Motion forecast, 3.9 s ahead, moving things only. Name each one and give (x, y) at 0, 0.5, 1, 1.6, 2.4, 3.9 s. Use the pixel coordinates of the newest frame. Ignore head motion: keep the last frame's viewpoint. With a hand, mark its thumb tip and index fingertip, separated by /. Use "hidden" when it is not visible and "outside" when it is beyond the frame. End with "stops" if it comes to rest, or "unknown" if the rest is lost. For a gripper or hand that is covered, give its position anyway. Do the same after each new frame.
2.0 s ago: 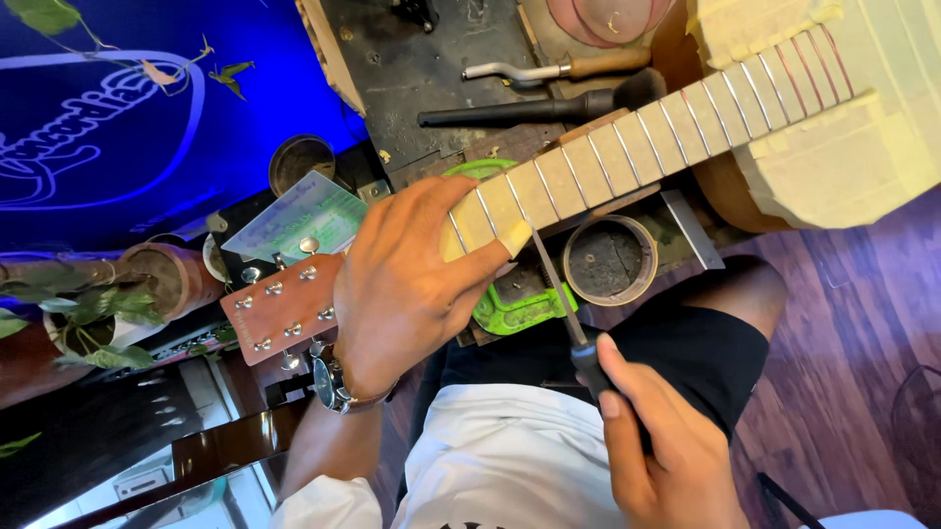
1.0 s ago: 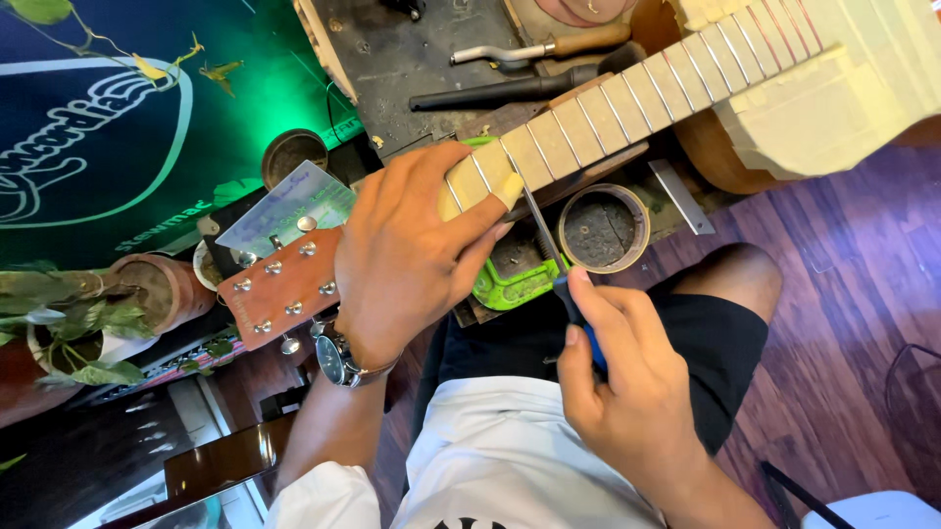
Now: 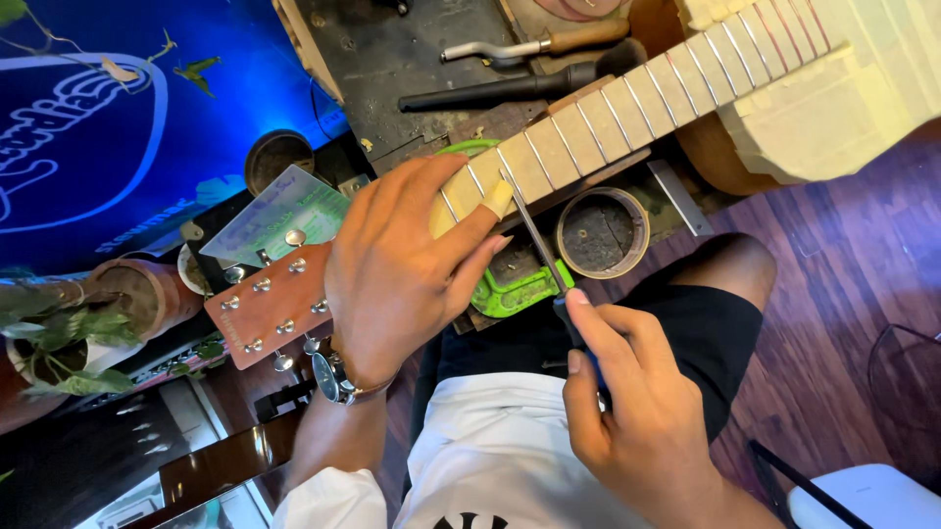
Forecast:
metal file with black and blue handle: (556, 276) (532, 215) (564, 281) (529, 210) (565, 251) (554, 258)
right hand: (585, 354)/(578, 295) (561, 296)/(551, 230) (597, 370)/(583, 303) (550, 294)/(543, 232) (611, 322)/(595, 266) (585, 323)/(571, 268)

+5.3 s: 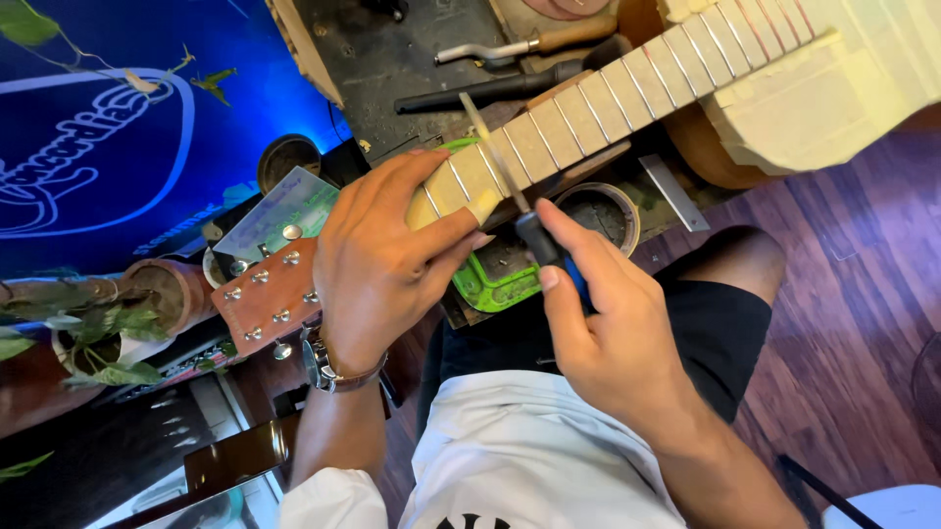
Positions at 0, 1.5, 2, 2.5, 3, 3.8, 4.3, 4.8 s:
metal file with black and blue handle: (519, 198) (532, 248) (509, 206) (527, 184) (661, 251) (577, 270) (568, 254) (531, 181)
left hand: (488, 228)/(471, 219) (475, 222)/(474, 206) (473, 224)/(471, 202) (476, 221)/(454, 195) (494, 234)/(475, 159) (496, 209)/(498, 185) (480, 211)/(498, 177) (483, 201)/(491, 186)
right hand: (555, 271)/(546, 206) (558, 337)/(534, 274) (538, 295)/(515, 227) (545, 273)/(546, 198) (675, 332)/(699, 277) (606, 343)/(603, 289) (596, 333)/(583, 274) (549, 274)/(541, 201)

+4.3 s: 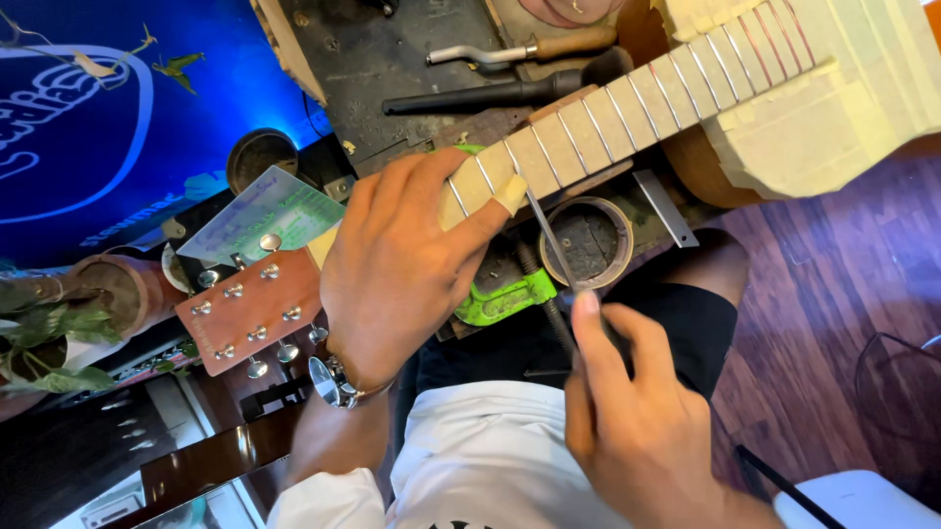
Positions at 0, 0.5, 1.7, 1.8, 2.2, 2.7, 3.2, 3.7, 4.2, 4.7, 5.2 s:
metal file with black and blue handle: (569, 276) (532, 199) (551, 237) (529, 190) (538, 204) (586, 234) (553, 243) (529, 194) (553, 206) (561, 276) (532, 198)
left hand: (478, 229)/(500, 196) (483, 220)/(492, 206) (486, 216)/(499, 192) (485, 215)/(491, 196) (487, 219)/(491, 201) (493, 214)/(483, 205) (479, 226)/(501, 196) (485, 218)/(497, 191) (488, 227)/(489, 219) (488, 222)/(496, 213) (481, 227)/(495, 210)
right hand: (595, 357)/(586, 300) (547, 295)/(542, 221) (571, 321)/(564, 254) (549, 278)/(545, 209) (562, 288)/(561, 221) (613, 312)/(616, 252) (573, 326)/(555, 263) (542, 291)/(539, 209) (574, 293)/(578, 223) (589, 348)/(586, 297) (553, 284)/(548, 216)

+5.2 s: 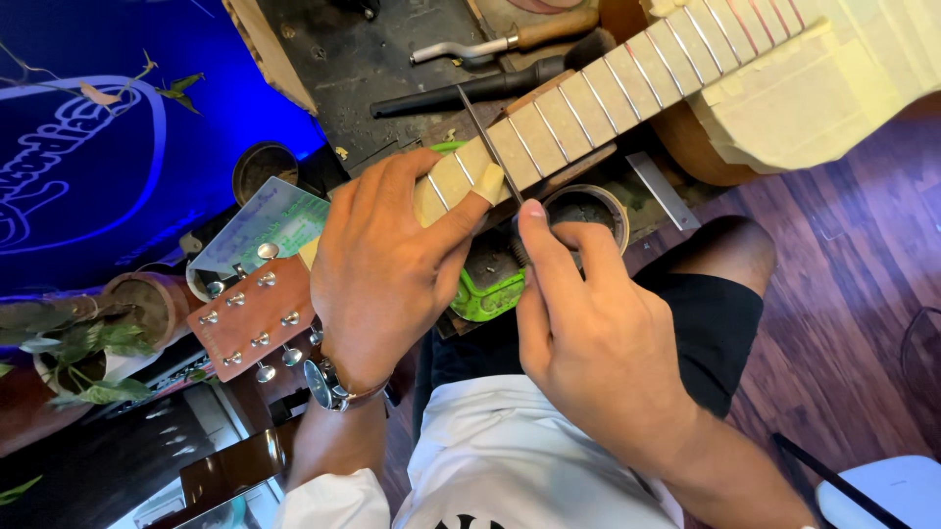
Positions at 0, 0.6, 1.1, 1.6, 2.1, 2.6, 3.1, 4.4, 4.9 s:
metal file with black and blue handle: (513, 190) (569, 207) (569, 275) (558, 260) (563, 264) (566, 266) (566, 270) (550, 237) (517, 194)
left hand: (466, 221)/(478, 204) (475, 212)/(476, 194) (463, 226)/(482, 194) (458, 226)/(484, 189) (462, 224)/(479, 198) (462, 225)/(483, 191) (452, 247)/(488, 203) (465, 218)/(479, 213) (463, 216)/(481, 205)
right hand: (541, 274)/(530, 206) (607, 286)/(603, 223) (611, 347)/(602, 293) (599, 335)/(589, 285) (610, 340)/(597, 279) (615, 339)/(601, 279) (617, 348)/(604, 284) (600, 303)/(584, 240) (563, 256)/(543, 199)

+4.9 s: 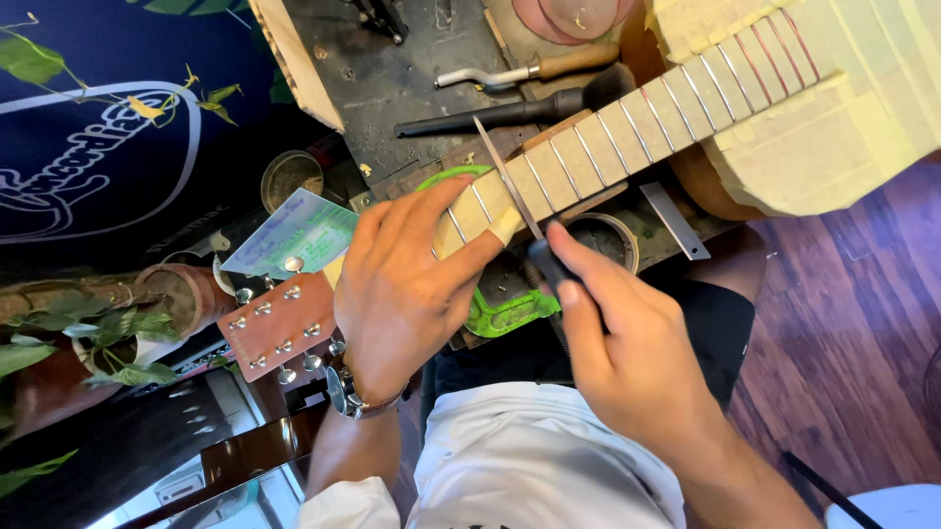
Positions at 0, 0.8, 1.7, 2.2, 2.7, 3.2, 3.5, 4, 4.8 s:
metal file with black and blue handle: (532, 226) (545, 246) (577, 308) (559, 273) (565, 301) (563, 294) (578, 264) (568, 309) (552, 272)
left hand: (480, 245)/(497, 237) (475, 245)/(496, 237) (478, 243)/(492, 240) (471, 253)/(494, 244) (471, 258)/(491, 245) (465, 266)/(497, 240) (478, 239)/(487, 243) (468, 251)/(496, 227) (466, 240)/(492, 224)
right hand: (573, 289)/(557, 232) (590, 311)/(568, 251) (623, 378)/(608, 312) (605, 338)/(579, 278) (602, 373)/(590, 306) (597, 375)/(578, 315) (615, 338)/(599, 278) (587, 386)/(580, 329) (572, 367)/(554, 292)

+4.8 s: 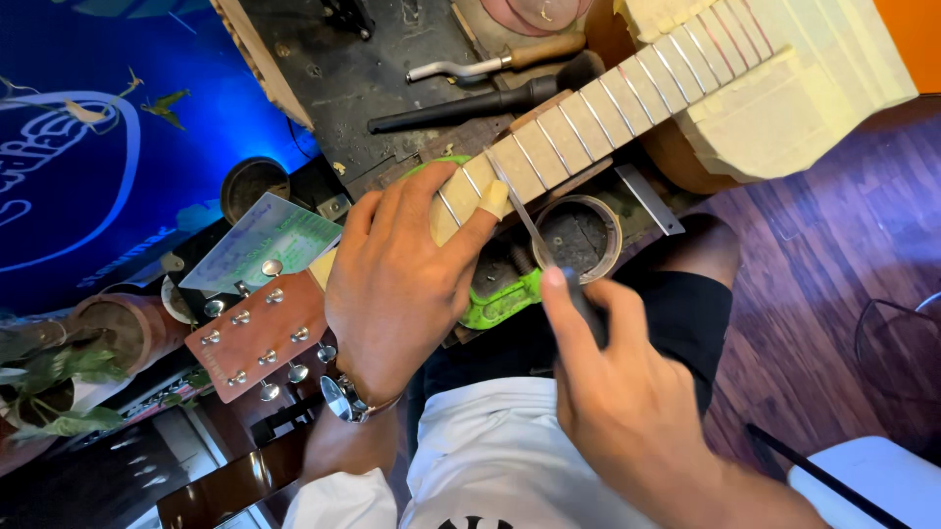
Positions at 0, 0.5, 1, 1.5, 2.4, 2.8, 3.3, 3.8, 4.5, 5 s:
metal file with black and blue handle: (547, 256) (559, 275) (519, 210) (527, 221) (661, 266) (656, 284) (666, 286) (580, 277) (550, 254) (521, 206)
left hand: (461, 228)/(488, 210) (465, 240)/(485, 224) (463, 233)/(488, 208) (475, 230)/(486, 210) (505, 224)/(475, 174) (503, 219)/(479, 187) (526, 213)/(454, 153) (498, 235)/(491, 223) (485, 221)/(484, 200) (477, 230)/(493, 217)
right hand: (575, 349)/(552, 274) (595, 363)/(577, 297) (547, 296)/(528, 228) (553, 323)/(540, 243) (682, 344)/(695, 289) (684, 354)/(688, 300) (694, 355)/(700, 301) (630, 344)/(612, 284) (587, 325)/(571, 266) (564, 273)/(548, 213)

